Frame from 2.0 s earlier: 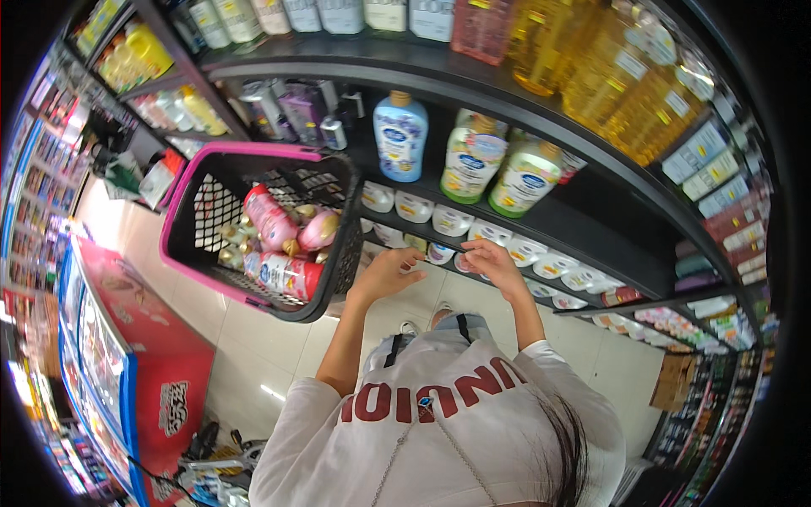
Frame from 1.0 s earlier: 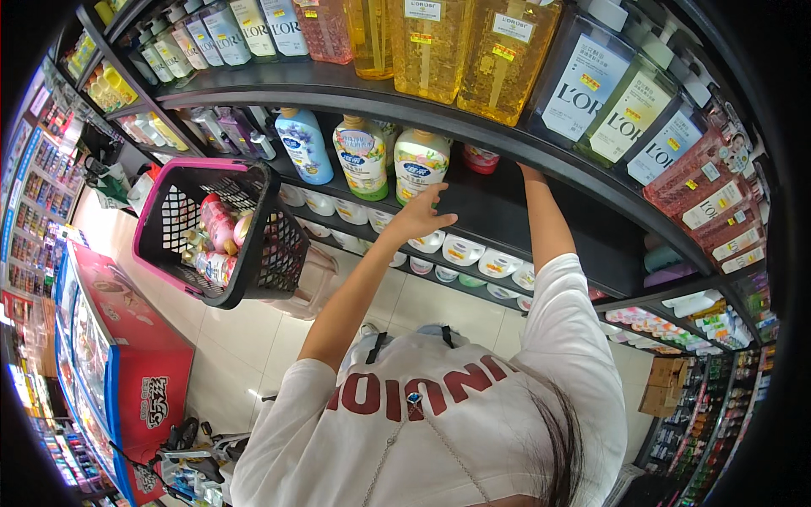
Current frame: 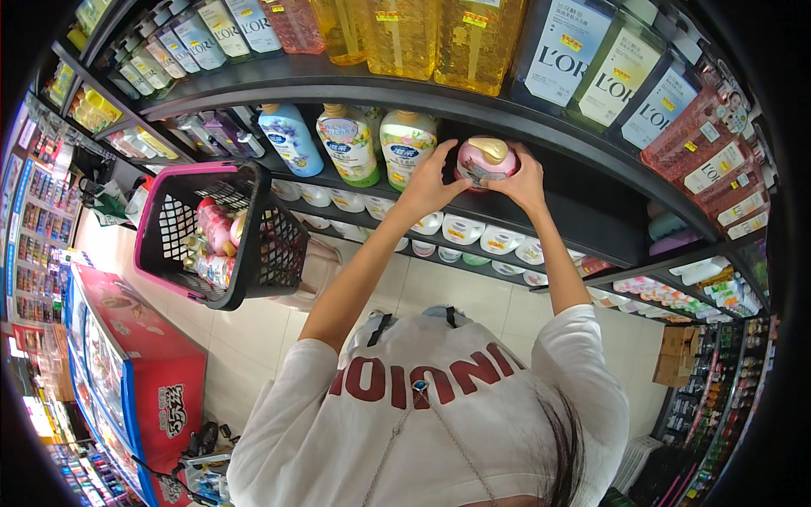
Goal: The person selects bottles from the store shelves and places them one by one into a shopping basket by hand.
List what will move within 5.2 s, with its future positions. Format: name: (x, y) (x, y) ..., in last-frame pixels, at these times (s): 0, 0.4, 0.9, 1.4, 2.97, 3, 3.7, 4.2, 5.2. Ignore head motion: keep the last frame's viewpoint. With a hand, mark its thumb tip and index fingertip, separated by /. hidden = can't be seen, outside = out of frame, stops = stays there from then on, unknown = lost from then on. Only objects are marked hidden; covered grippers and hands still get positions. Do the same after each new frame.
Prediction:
pink body wash bottle with gold pump: (485, 164) (491, 178) (485, 186) (484, 189) (340, 225) (323, 226) (189, 249) (174, 229) (199, 257)
left hand: (471, 186)/(454, 143) (490, 177)/(489, 148) (493, 171)/(489, 153) (496, 175)/(493, 154) (354, 231)/(338, 194) (338, 234)/(318, 197) (197, 249)/(173, 229) (169, 241)/(157, 234) (217, 262)/(208, 251)
right hand: (487, 181)/(504, 145) (488, 194)/(504, 158) (486, 198)/(501, 162) (476, 208)/(494, 166) (363, 248)/(361, 204) (353, 242)/(350, 200) (226, 245)/(210, 220) (200, 244)/(184, 223) (222, 248)/(204, 244)

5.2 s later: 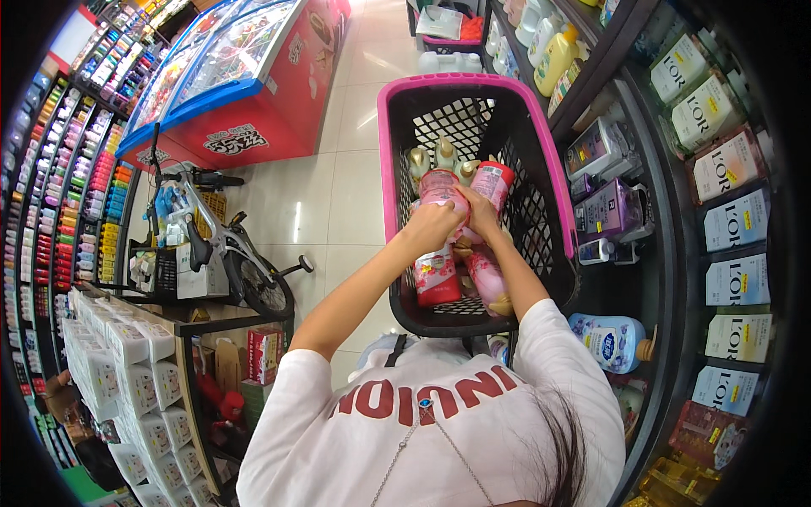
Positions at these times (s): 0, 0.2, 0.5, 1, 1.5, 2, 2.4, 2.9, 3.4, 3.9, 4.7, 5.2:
pale green body wash bottle with gold pump: (582, 459) (582, 459) (582, 459) (582, 459) (582, 459) (582, 459) (582, 459) (582, 459) (581, 454) (577, 466) (550, 462) (542, 449)
left hand: (446, 238)/(456, 222) (453, 235)/(463, 220) (456, 233)/(460, 223) (460, 225)/(458, 221) (462, 227)/(459, 216) (465, 235)/(461, 219) (466, 325)/(474, 309) (501, 425)/(529, 414) (581, 471)/(611, 458) (578, 481)/(596, 470) (531, 495)/(552, 490) (523, 503)/(544, 497)
right hand: (459, 213)/(456, 185) (459, 215)/(458, 186) (459, 228)/(457, 188) (463, 231)/(459, 191) (468, 229)/(465, 193) (484, 235)/(483, 209) (517, 337)/(523, 320) (534, 465)/(546, 461) (569, 453)/(595, 456) (561, 455)/(588, 460) (531, 443)/(559, 448) (525, 430)/(552, 430)

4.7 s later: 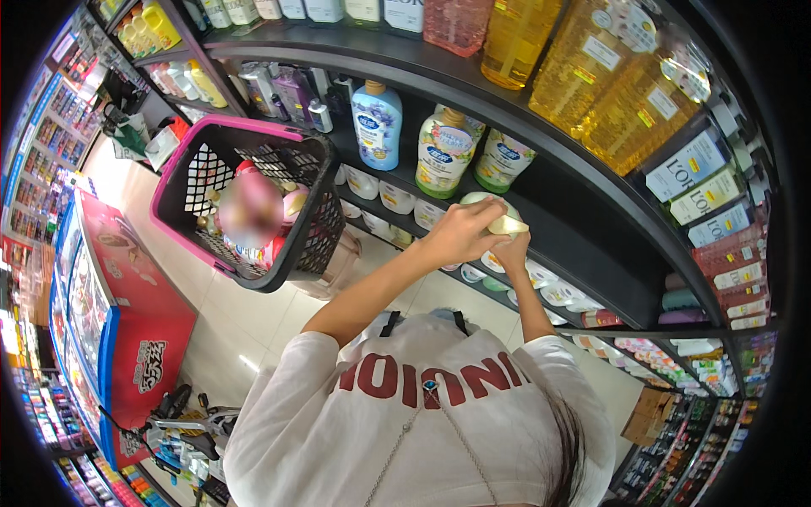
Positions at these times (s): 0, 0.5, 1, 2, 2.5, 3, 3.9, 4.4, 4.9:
pale green body wash bottle with gold pump: (492, 215) (411, 207) (279, 198) (236, 189) (246, 187) (249, 179) (253, 168) (268, 164) (276, 164)
left hand: (505, 241)/(504, 212) (449, 237)/(431, 205) (306, 233)/(281, 217) (251, 195)/(228, 184) (265, 209)/(251, 200) (280, 190)/(271, 191) (283, 201)/(277, 185) (295, 211)/(283, 190) (297, 216)/(286, 200)
right hand: (477, 235)/(499, 207) (414, 226)/(423, 197) (307, 195)/(304, 169) (254, 186)/(238, 169) (269, 177)/(244, 170) (282, 179)/(256, 164) (265, 169)/(274, 175) (288, 178)/(299, 165) (306, 191)/(310, 165)

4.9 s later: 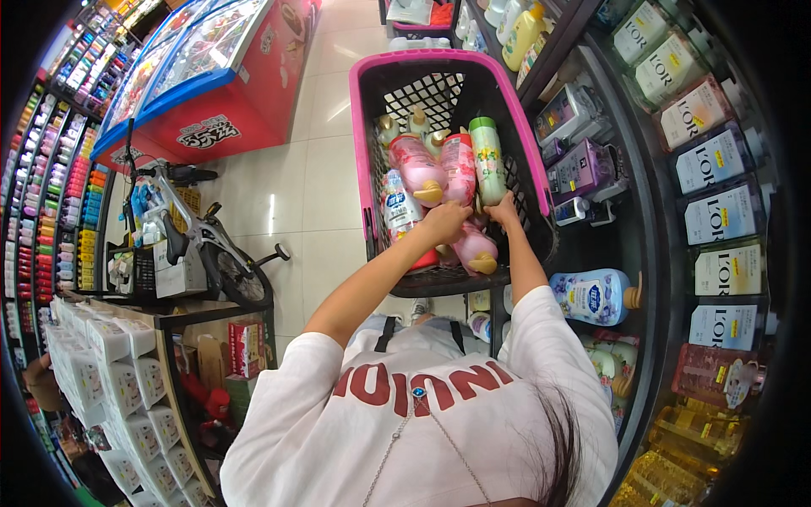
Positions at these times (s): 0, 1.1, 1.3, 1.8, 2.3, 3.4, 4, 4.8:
pale green body wash bottle with gold pump and tag: (603, 361) (603, 361) (603, 361) (585, 371) (583, 369) (543, 385) (491, 268) (458, 223)
left hand: (461, 237)/(470, 214) (505, 328)/(521, 311) (524, 380)/(545, 364) (611, 382)/(623, 354) (608, 381)/(615, 357) (540, 413)/(565, 395) (481, 319)/(498, 292) (425, 252)/(424, 232)
right hand: (481, 209)/(506, 195) (509, 357)/(517, 344) (513, 406)/(524, 397) (544, 407)/(566, 402) (563, 374)/(595, 377) (505, 377)/(553, 366) (475, 285)/(521, 256) (462, 237)/(466, 209)

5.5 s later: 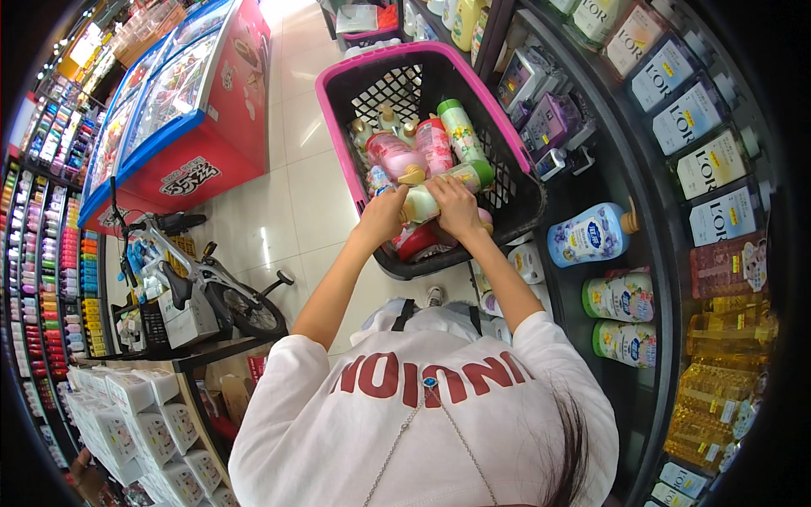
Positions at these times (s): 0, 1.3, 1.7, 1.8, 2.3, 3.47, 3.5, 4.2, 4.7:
pale green body wash bottle with gold pump and tag: (626, 343) (626, 343) (626, 343) (623, 346) (626, 350) (581, 377) (581, 374) (483, 232) (443, 170)
left hand: (396, 221)/(404, 192) (522, 325)/(543, 297) (593, 360)/(618, 326) (603, 365)/(628, 331) (614, 361)/(639, 332) (569, 384)/(588, 373) (567, 384)/(586, 373) (473, 288)/(494, 265) (441, 211)/(446, 185)
right hand: (442, 205)/(428, 184) (550, 340)/(562, 333) (629, 350)/(640, 355) (629, 342)/(634, 342) (609, 348)/(628, 343) (550, 365)/(589, 352) (548, 364)/(588, 350) (493, 237)/(510, 206) (455, 184)/(455, 154)

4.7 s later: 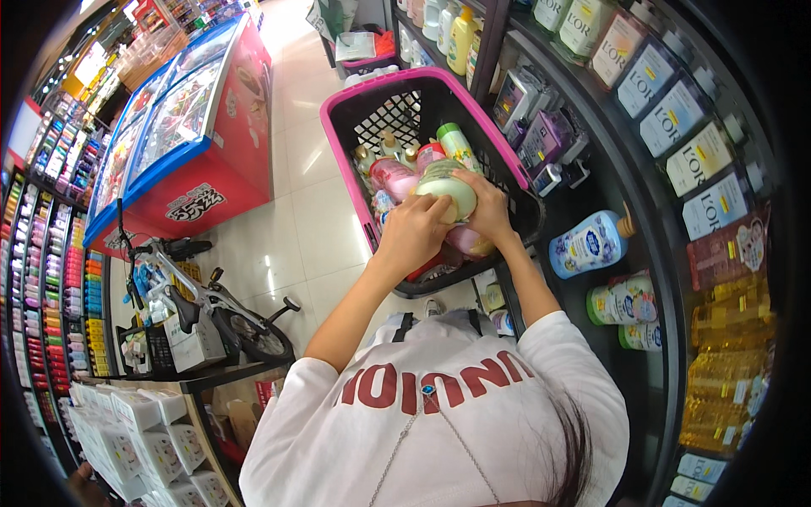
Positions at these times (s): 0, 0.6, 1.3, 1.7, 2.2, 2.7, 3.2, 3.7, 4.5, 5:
pale green body wash bottle with gold pump and tag: (446, 190) (443, 172) (420, 156) (418, 154) (408, 148) (413, 152) stops
pale green body wash bottle with gold pump and tag: (622, 302) (622, 302) (622, 302) (622, 302) (622, 302) (622, 302) (622, 302) (618, 307) (618, 315) (598, 339)
left hand: (445, 229)/(449, 203) (453, 219)/(449, 202) (453, 179)/(450, 173) (453, 183)/(449, 177) (433, 187)/(437, 175) (454, 231)/(457, 213) (530, 326)/(545, 310) (635, 312)/(647, 288) (619, 328)/(631, 308) (600, 357)/(614, 331)
right hand: (458, 204)/(456, 174) (461, 187)/(446, 166) (471, 191)/(454, 169) (461, 190)/(448, 169) (450, 188)/(441, 166) (498, 227)/(494, 209) (552, 344)/(560, 329) (616, 341)/(635, 334) (599, 324)/(634, 309) (574, 342)/(607, 328)

